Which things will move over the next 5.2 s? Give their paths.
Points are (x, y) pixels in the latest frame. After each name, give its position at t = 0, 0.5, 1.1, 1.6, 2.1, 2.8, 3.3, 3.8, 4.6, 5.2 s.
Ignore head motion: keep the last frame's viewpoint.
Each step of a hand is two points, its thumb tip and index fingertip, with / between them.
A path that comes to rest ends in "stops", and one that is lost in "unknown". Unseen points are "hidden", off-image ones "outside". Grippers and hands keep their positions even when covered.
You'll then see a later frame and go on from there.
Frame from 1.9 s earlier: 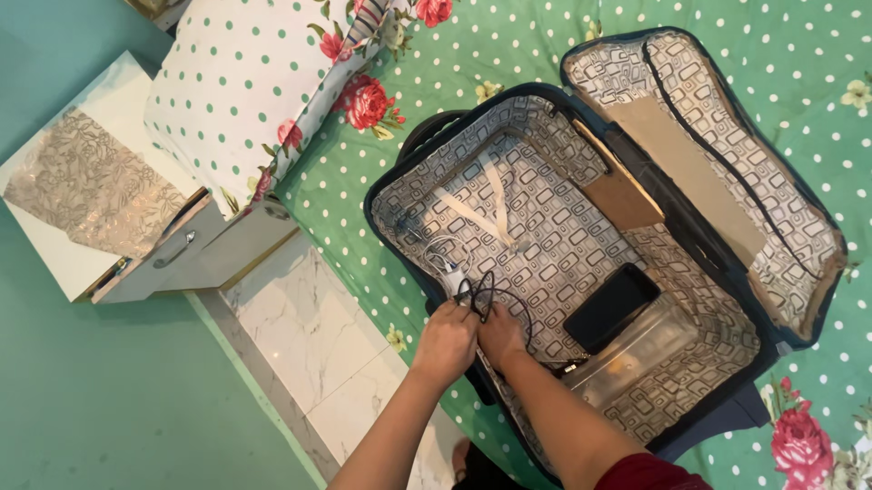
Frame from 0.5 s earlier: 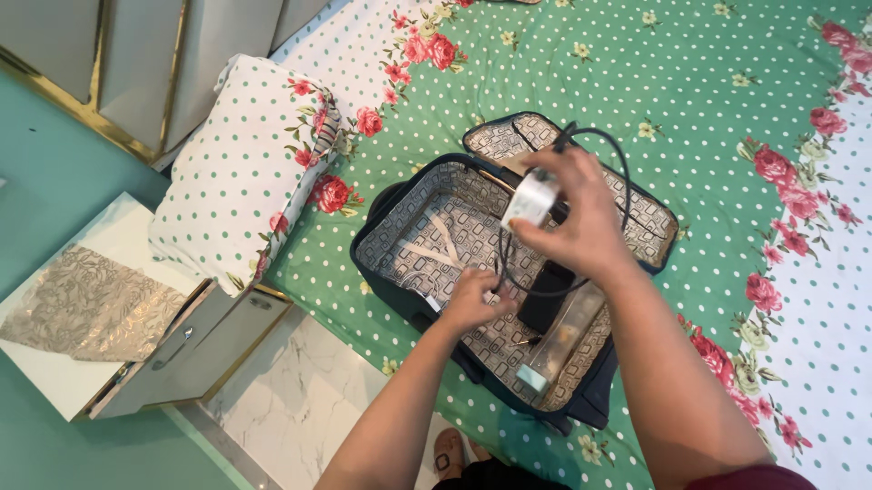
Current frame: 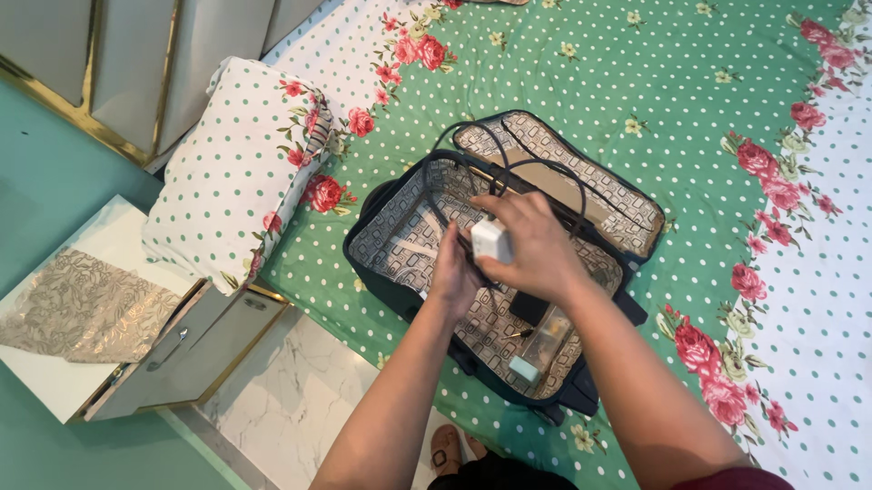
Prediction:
white square charger with black cable: (490, 241) (486, 245) (501, 242) (505, 268) (571, 336) (743, 483) outside outside outside outside
left hand: (453, 225)/(483, 228) (473, 236)/(488, 223) (475, 229)/(504, 209) (483, 244)/(513, 243) (577, 313)/(577, 288) (747, 423)/(783, 470) outside outside outside outside
right hand: (485, 263)/(478, 202) (498, 254)/(520, 184) (519, 345)/(511, 271) (596, 258)/(584, 257) (639, 307)/(632, 273) outside/(860, 448) outside outside outside outside

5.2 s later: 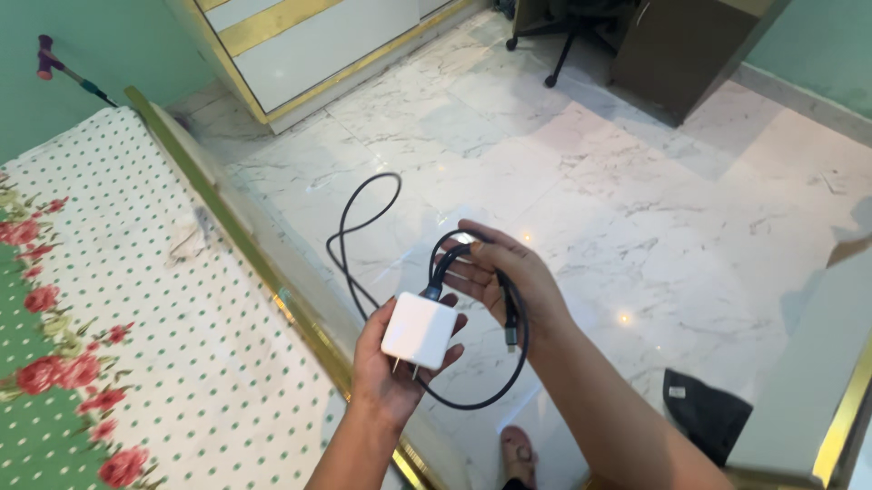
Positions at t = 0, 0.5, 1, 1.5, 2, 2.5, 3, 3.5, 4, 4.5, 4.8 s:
white square charger with black cable: (418, 331) (523, 220) (571, 189) (599, 109) (680, 27) outside outside outside outside outside outside
left hand: (387, 301)/(431, 295) (468, 236)/(500, 233) (509, 208)/(537, 209) (552, 129)/(578, 139) (630, 56)/(657, 68) outside outside outside outside outside outside
right hand: (477, 247)/(460, 224) (544, 181)/(525, 170) (590, 159)/(570, 149) (635, 99)/(623, 93) (716, 25)/(702, 23) outside outside outside outside outside outside

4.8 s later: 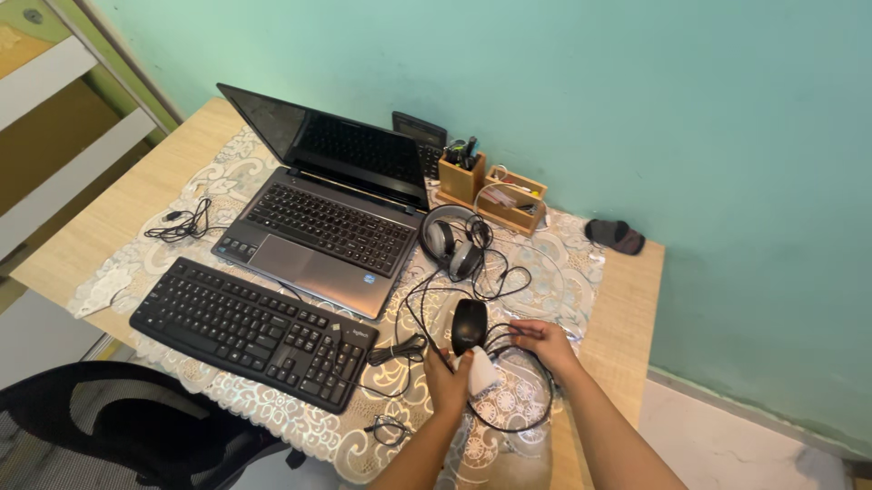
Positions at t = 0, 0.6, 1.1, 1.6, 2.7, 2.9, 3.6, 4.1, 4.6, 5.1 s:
white square charger with black cable: (481, 370) (514, 411) (514, 411) hidden hidden hidden hidden hidden hidden hidden
left hand: (468, 354)/(438, 345) (441, 382)/(398, 350) outside unknown
right hand: (518, 341)/(513, 323) (439, 342)/(439, 307) outside unknown

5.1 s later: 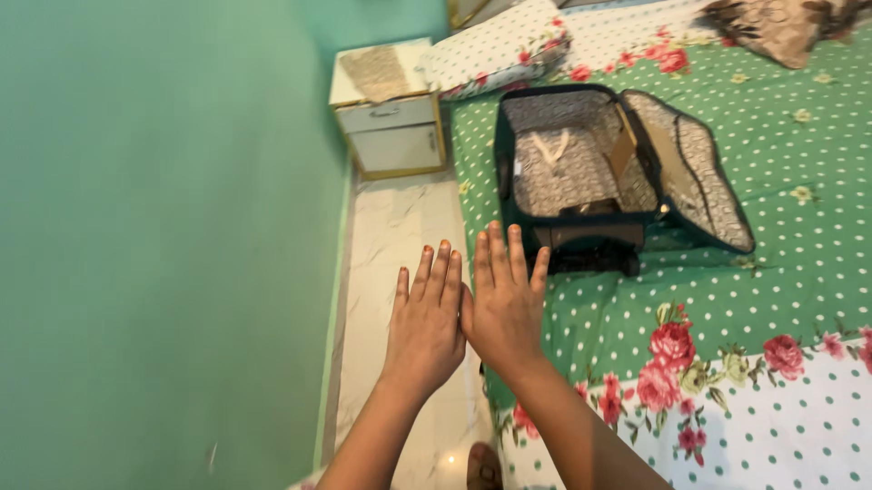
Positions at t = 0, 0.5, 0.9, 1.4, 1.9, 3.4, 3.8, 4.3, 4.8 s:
small white charger with white cable: hidden hidden hidden (529, 176) (513, 198) (548, 181) (560, 189) (561, 180) (564, 177)
clear square bottle with light blue cap: hidden hidden hidden (593, 197) (593, 197) (593, 197) (593, 197) (593, 197) (576, 264)
left hand: (459, 302)/(453, 253) (480, 208)/(481, 171) (495, 176)/(505, 134) (505, 187)/(525, 170) (502, 212)/(509, 210) (554, 175)/(562, 185) (567, 165)/(574, 173) stops
right hand: (463, 287)/(483, 233) (483, 200)/(504, 155) (529, 152)/(554, 125) (528, 188)/(541, 173) (509, 218)/(507, 207) (606, 200)/(607, 198) (579, 210)/(573, 211) (623, 188)/(599, 189) (613, 250)/(627, 266)

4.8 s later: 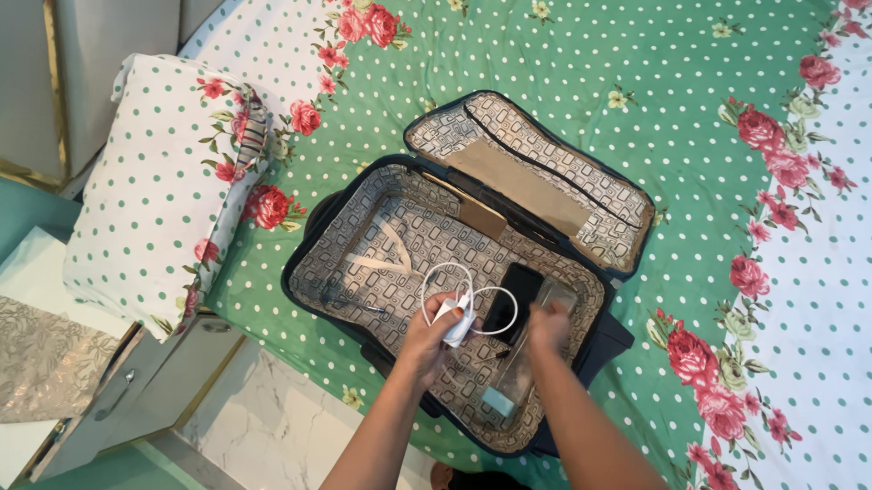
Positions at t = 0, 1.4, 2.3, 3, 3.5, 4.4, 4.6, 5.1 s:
small white charger with white cable: (456, 323) (401, 326) (398, 318) (581, 434) outside outside outside outside
clear square bottle with light blue cap: (526, 354) (489, 306) (536, 355) outside outside outside outside outside
left hand: (458, 308)/(459, 298) (393, 312)/(391, 303) (396, 306)/(408, 295) (584, 419)/(599, 402) outside outside outside outside
right hand: (532, 298)/(551, 296) (496, 329)/(499, 290) (514, 350)/(543, 289) outside outside outside outside outside

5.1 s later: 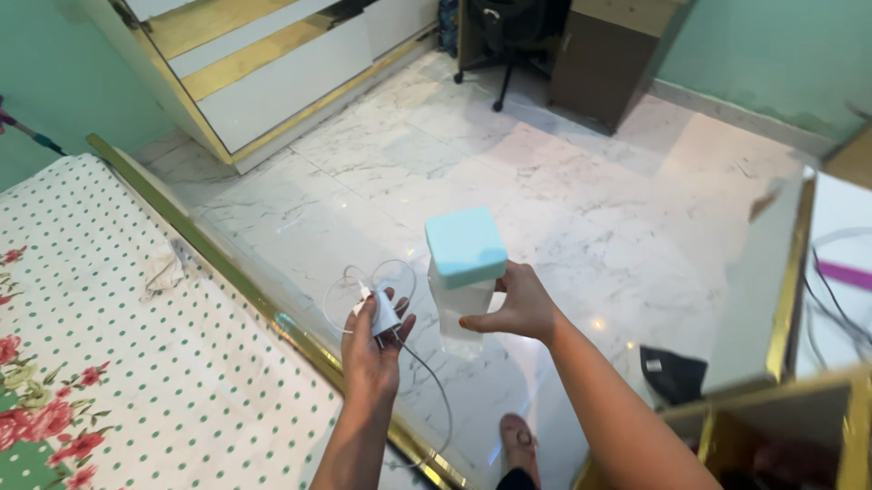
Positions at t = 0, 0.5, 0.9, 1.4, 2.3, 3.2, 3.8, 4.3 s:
small white charger with white cable: (380, 313) (442, 221) (457, 190) (487, 103) (559, 18) outside outside outside
clear square bottle with light blue cap: (463, 279) (524, 159) (548, 130) (578, 71) outside outside outside outside
left hand: (368, 303)/(375, 296) (434, 208)/(437, 211) (450, 176)/(449, 179) (486, 89)/(482, 90) (559, 8)/(558, 13) outside outside outside
right hand: (467, 320)/(462, 277) (528, 193)/(521, 175) (548, 158)/(546, 132) (570, 95)/(575, 72) (601, 6)/outside outside outside outside

